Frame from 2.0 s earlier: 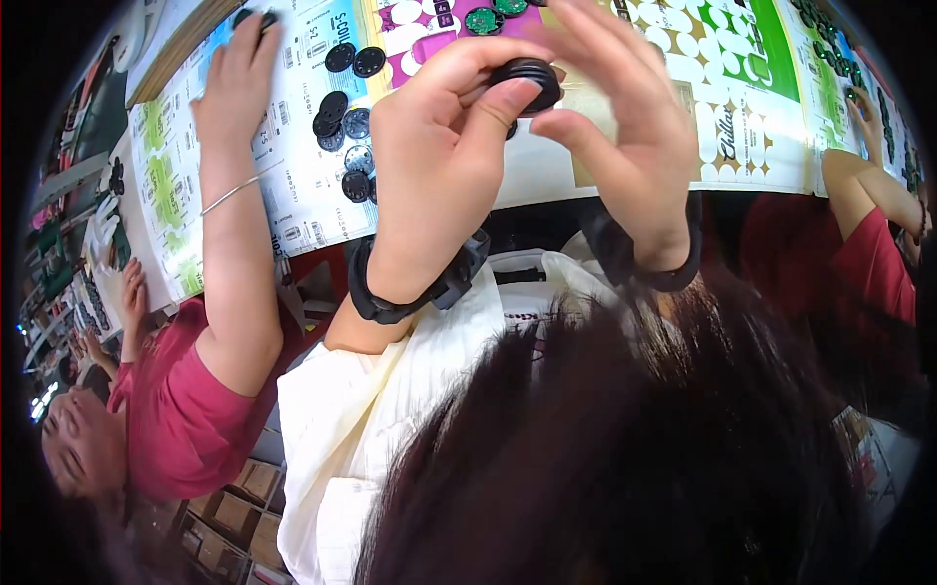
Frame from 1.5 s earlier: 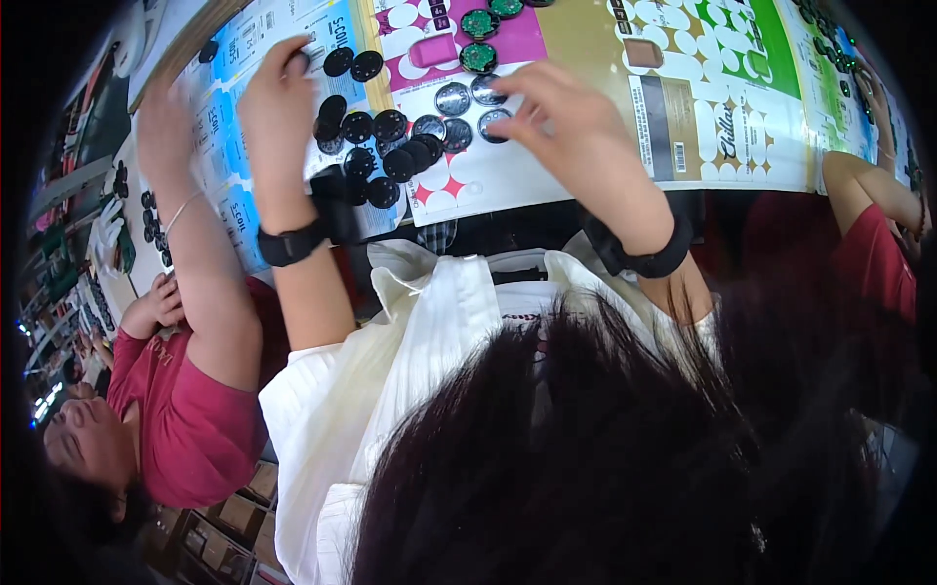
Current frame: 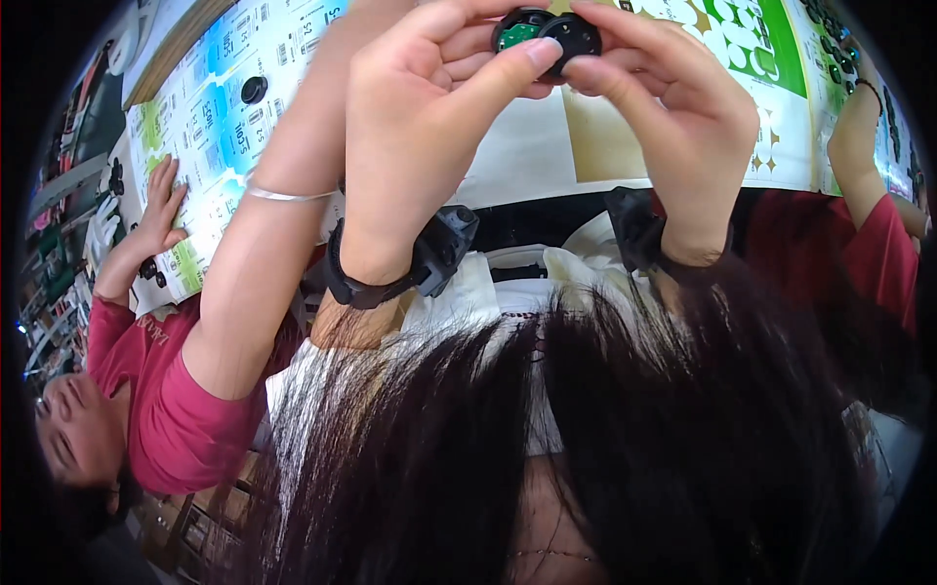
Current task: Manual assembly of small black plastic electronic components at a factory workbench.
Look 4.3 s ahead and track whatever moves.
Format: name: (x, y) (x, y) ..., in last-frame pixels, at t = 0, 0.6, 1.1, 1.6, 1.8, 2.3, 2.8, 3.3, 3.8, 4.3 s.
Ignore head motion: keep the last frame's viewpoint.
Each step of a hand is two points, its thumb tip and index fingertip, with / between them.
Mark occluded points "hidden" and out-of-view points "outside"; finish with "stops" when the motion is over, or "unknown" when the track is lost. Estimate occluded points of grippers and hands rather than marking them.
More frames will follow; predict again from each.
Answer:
round black housing with green circuit board: (520, 35) (557, 55) (596, 32) (548, 32) (557, 40) (495, 55) (269, 72) (185, 161) (174, 187) hidden
round black plastic cover: (571, 42) (594, 61) (621, 44) (583, 39) (589, 46) (492, 42) (265, 69) (184, 158) (174, 186) hidden
round black housing with green circuit board: hidden hidden hidden outside outside outside outside (412, 15) (360, 61) (412, 46)
round black plastic cover: hidden hidden (499, 25) (499, 25) (499, 25) (499, 25) (499, 25) (499, 25) (495, 33) (526, 17)
round black housing with green circuit board: hidden hidden hidden hidden outside outside outside outside (451, 29) (451, 29)
left hand: (566, 60)/outside outside (695, 189)/(718, 102) (540, 73)/outside (548, 79)/(555, 6) (514, 70)/(519, 26) (280, 72)/(290, 40) (244, 139)/(220, 113) (343, 45)/(322, 25) (412, 46)/(386, 30)
right hand: (575, 86)/(579, 9) (584, 132)/(584, 16) (608, 87)/(610, 4) (579, 114)/outside (577, 120)/(578, 10) (524, 82)/outside outside outside (495, 41)/(482, 11) (554, 25)/(511, 8)

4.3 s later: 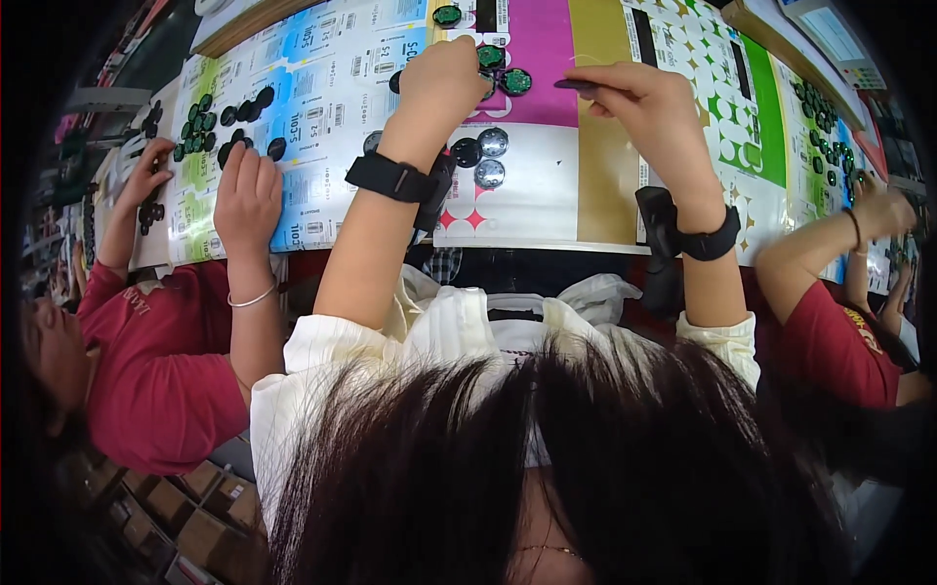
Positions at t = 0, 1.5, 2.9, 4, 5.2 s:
round black housing with green circuit board: (485, 85) (521, 64) (520, 86) (512, 93) (490, 116)
round black plastic cover: (577, 86) (556, 55) (542, 100) (534, 103) (494, 112)
left hand: (484, 85)/(467, 66) (541, 56)/(528, 41) (508, 65)/(521, 58) (500, 88)/(527, 65) (487, 113)/(497, 97)
right hand: (599, 96)/(573, 77) (556, 89)/(579, 34) (531, 121)/(539, 61) (526, 144)/(540, 66) (496, 121)/(510, 87)

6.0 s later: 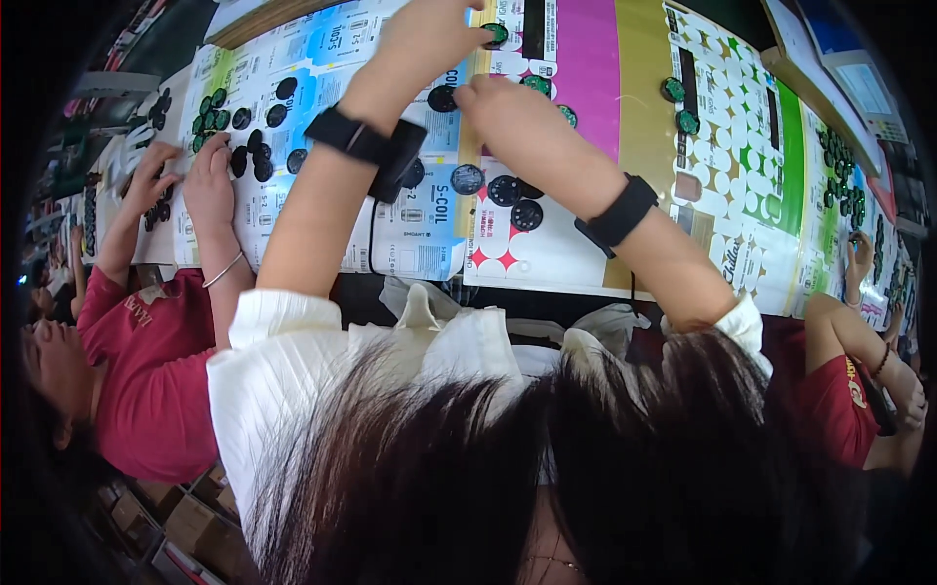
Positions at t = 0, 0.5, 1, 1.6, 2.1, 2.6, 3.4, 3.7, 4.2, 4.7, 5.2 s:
round black housing with green circuit board: (421, 124) (359, 105) stops
round black plastic cover: (421, 121) (359, 103) stops
round black housing with green circuit board: (493, 34) (551, 62) (616, 147) (652, 178) (638, 182) (617, 179) (460, 80) (450, 79) (433, 76) stops
round black plastic cover: (444, 98) (614, 130) (627, 146) (649, 166) (639, 185) (620, 181) (458, 77) (449, 76) (434, 75) stops
round black housing with green circuit board: (536, 86) (536, 86) (536, 86) (536, 86) (536, 86) (536, 86) (536, 86) (536, 86) (531, 79) (564, 97) (608, 143)
round black plastic cover: hidden (546, 178) (546, 178) (546, 178) (546, 178) (546, 178) (546, 178) (536, 176) (594, 171) (624, 155) (642, 159)
left hand: (474, 32)/(476, 3) (548, 69)/(554, 58) (603, 154)/(598, 119) (624, 169)/(623, 123) (615, 188)/(612, 132) (589, 181)/(595, 141) (453, 80)/(455, 64) (443, 78)/(449, 48) (527, 92)/(528, 73) (575, 100)/(574, 85) (613, 150)/(612, 120)
right hand: (476, 122)/(473, 98) (623, 133)/(615, 105) (635, 161)/(634, 119) (633, 191)/(645, 129) (622, 217)/(633, 154) (604, 211)/(609, 153) (548, 203)/(546, 158) (537, 220)/(527, 191) (606, 179)/(603, 160) (638, 165)/(637, 131) (638, 173)/(652, 126)

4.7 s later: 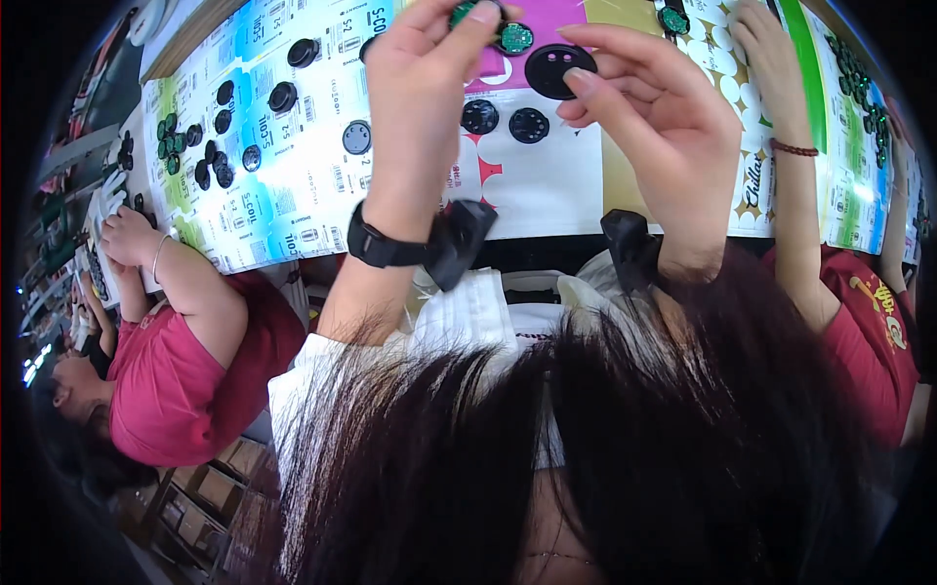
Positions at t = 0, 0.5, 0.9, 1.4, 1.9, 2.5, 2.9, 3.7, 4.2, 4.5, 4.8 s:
round black housing with green circuit board: (474, 19) (537, 63) (547, 64) (565, 78) (551, 85) (572, 101) (576, 97) (576, 90) (574, 101) (586, 134) (320, 64)
round black plastic cover: (559, 72) (584, 71) (601, 71) (590, 91) (583, 89) (593, 108) (596, 101) (575, 80) (580, 97) (588, 120) (331, 60)
left hand: (486, 18)/(486, 1) (538, 68)/(538, 29) (550, 69)/(544, 31) (505, 76)/(557, 31) (507, 62)/(531, 49) (522, 141)/(597, 62) (569, 97)/(601, 49) (570, 93)/(597, 66) (571, 88)/(620, 76) (578, 104)/(621, 84) (331, 60)/(349, 25)
right hand: (585, 81)/(574, 34) (585, 93)/(587, 20) (579, 123)/(595, 30) (577, 133)/(592, 57) (569, 139)/(580, 48) (568, 159)/(582, 59) (581, 141)/(591, 39) (580, 117)/(588, 43) (572, 133)/(594, 17) (575, 152)/(599, 40) (596, 55)/outside

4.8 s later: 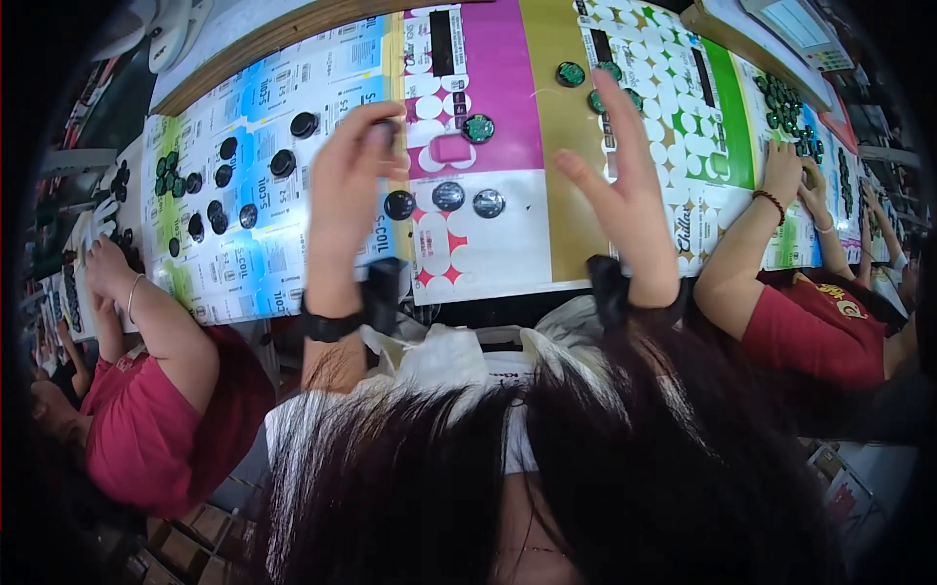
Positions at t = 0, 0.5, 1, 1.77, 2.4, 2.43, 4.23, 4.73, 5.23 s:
round black housing with green circuit board: (384, 135) (306, 152) hidden hidden hidden hidden hidden hidden hidden
round black plastic cover: (384, 132) (306, 149) hidden hidden hidden hidden hidden hidden hidden
round black housing with green circuit board: (597, 101) (597, 101) (597, 101) (506, 113) (550, 175) (558, 174) (552, 193) (550, 198) (561, 182)
round black plastic cover: (448, 196) (448, 196) (447, 199) (562, 178) (578, 194) (588, 196) (564, 202) (567, 205) (582, 190)
round black housing with green circuit board: (570, 75) (585, 68) (494, 57) (494, 57) hidden hidden hidden hidden hidden
left hand: (384, 132)/(400, 108) (329, 179)/(317, 142) (388, 150)/(382, 101) (500, 108)/(502, 85) (536, 176)/(535, 150) (531, 175)/(530, 149) (520, 182)/(531, 149) (490, 183)/(501, 150) (496, 186)/(508, 151)
right hand: (561, 152)/(597, 79) (534, 115)/(555, 58) (459, 209)/(453, 178) (564, 179)/(561, 148) (546, 174)/(584, 128) (543, 184)/(583, 136) (531, 225)/(568, 158) (686, 172)/(694, 150) (783, 173)/(789, 181)

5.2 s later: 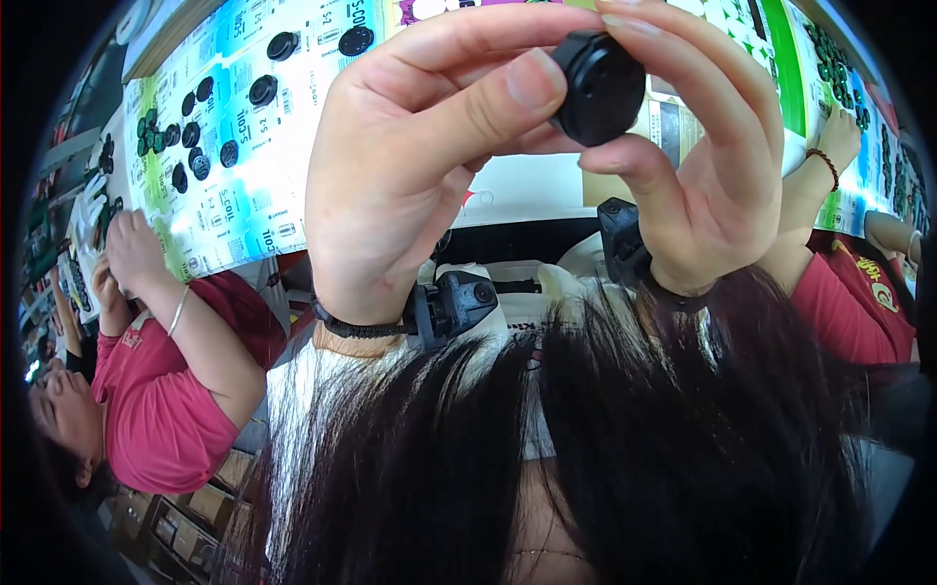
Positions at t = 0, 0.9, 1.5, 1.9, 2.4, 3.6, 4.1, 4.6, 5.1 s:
round black housing with green circuit board: (489, 20) (489, 20) (489, 20) (475, 38) (460, 58) (469, 55) (539, 90) (538, 74) (571, 117)
round black housing with green circuit board: (575, 82) (526, 59) (382, 22) (300, 19) stops
round black plastic cover: (603, 91) (530, 49) (383, 17) (300, 17) stops
round black plastic cover: hidden hidden (503, 110) (574, 66) (588, 58) (537, 66) (577, 79) (567, 48) (599, 54)
left hand: (460, 59)/(479, 8) (506, 48)/(520, 4) (338, 7)/outside (498, 29)/(492, 18) (456, 44)/(451, 23) (480, 61)/(481, 20) (540, 86)/(531, 44) (545, 68)/(533, 50) (528, 75)/(544, 45)
right hand: (828, 105)/(835, 115) (722, 61)/(732, 66) (513, 111)/(506, 84) (596, 76)/(581, 50) (614, 98)/(622, 57) (543, 62)/(542, 46) (560, 63)/(559, 13) (568, 103)/(595, 14) (585, 106)/(605, 11)

